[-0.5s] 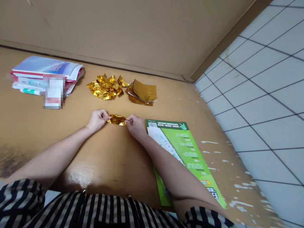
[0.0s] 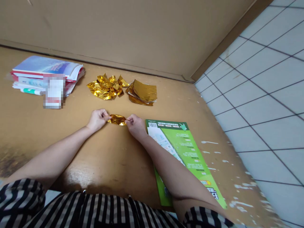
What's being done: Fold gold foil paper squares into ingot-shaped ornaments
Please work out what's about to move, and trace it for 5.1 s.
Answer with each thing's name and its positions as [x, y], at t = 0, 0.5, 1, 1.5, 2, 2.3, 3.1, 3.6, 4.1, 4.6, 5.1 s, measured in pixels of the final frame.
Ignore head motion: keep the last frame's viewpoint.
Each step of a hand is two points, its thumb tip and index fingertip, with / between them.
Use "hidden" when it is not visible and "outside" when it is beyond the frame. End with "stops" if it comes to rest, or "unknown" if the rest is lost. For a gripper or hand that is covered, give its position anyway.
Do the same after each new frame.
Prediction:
folded gold foil ingot: [117, 120] [118, 120] [119, 117] [119, 117] [119, 116] [126, 105] [148, 77] [132, 83] [123, 83] stops
left hand: [113, 117]/[106, 118] [114, 116]/[107, 117] [113, 112]/[109, 115] [113, 111]/[108, 113] [112, 108]/[108, 111] [110, 106]/[108, 112] stops
right hand: [126, 120]/[126, 122] [126, 120]/[127, 121] [127, 117]/[128, 119] [127, 116]/[128, 116] [126, 116]/[129, 116] [129, 110]/[133, 111] [144, 93]/[150, 93] [131, 93]/[135, 92] [137, 93]/[138, 89] [136, 97]/[137, 93] [139, 96]/[137, 98]

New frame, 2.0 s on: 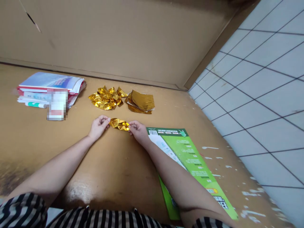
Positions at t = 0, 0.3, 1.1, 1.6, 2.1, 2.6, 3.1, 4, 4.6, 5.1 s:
folded gold foil ingot: [120, 125] [125, 114] [144, 88] [130, 94] [122, 94] stops
gold foil paper square: [143, 101] [143, 101] [143, 101] [143, 101] [142, 97] [143, 99] [143, 99] [141, 99] [135, 101] [118, 128]
right hand: [127, 125]/[129, 125] [129, 120]/[133, 120] [142, 103]/[148, 103] [130, 103]/[133, 102] [135, 102]/[135, 99] [134, 106]/[135, 103] [137, 106]/[135, 107] [136, 106]/[136, 108] [141, 105]/[138, 107] [114, 142]/[114, 144]

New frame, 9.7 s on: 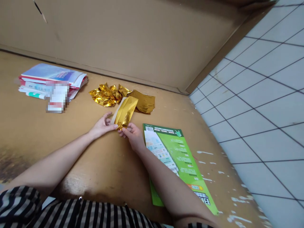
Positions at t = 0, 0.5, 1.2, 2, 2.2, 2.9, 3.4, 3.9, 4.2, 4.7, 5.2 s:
gold foil paper square: [124, 112] [122, 122] [117, 124] [115, 121] stops
left hand: [118, 125]/[113, 113] [110, 129]/[113, 116] [107, 120]/[112, 115] [115, 138]/[120, 126] [115, 138]/[120, 126] [116, 134]/[115, 121] [117, 134]/[115, 121] [115, 134]/[115, 121] [115, 134]/[115, 122] [115, 134]/[115, 122] [115, 134]/[117, 123]
right hand: [121, 127]/[124, 128] [130, 121]/[130, 123] [126, 127]/[128, 132] [109, 138]/[110, 123] [109, 138]/[113, 123] [110, 136]/[117, 124] [111, 135]/[117, 124] [112, 134]/[117, 124] [112, 134]/[117, 124] [112, 133]/[117, 124] [109, 135]/[115, 123]

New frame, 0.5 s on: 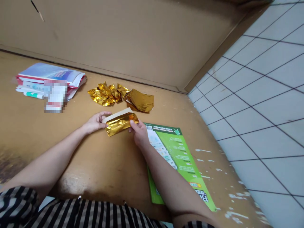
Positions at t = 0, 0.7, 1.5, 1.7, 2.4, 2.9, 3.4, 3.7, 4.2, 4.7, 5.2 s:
gold foil paper square: [121, 122] [116, 123] stops
left hand: [109, 128]/[112, 115] [106, 119]/[111, 115] [114, 138]/[120, 126] [114, 137]/[119, 125] [115, 134]/[114, 120] [116, 134]/[114, 120] [115, 133]/[114, 121] [114, 134]/[114, 121] [114, 133]/[114, 121] [114, 133]/[116, 122] [114, 138]/[116, 123]
right hand: [129, 120]/[129, 122] [125, 126]/[127, 131] [109, 137]/[109, 123] [108, 137]/[112, 122] [110, 135]/[116, 123] [110, 135]/[116, 123] [111, 134]/[116, 123] [111, 133]/[116, 123] [111, 133]/[116, 123] [109, 134]/[114, 122] [108, 135]/[114, 122]

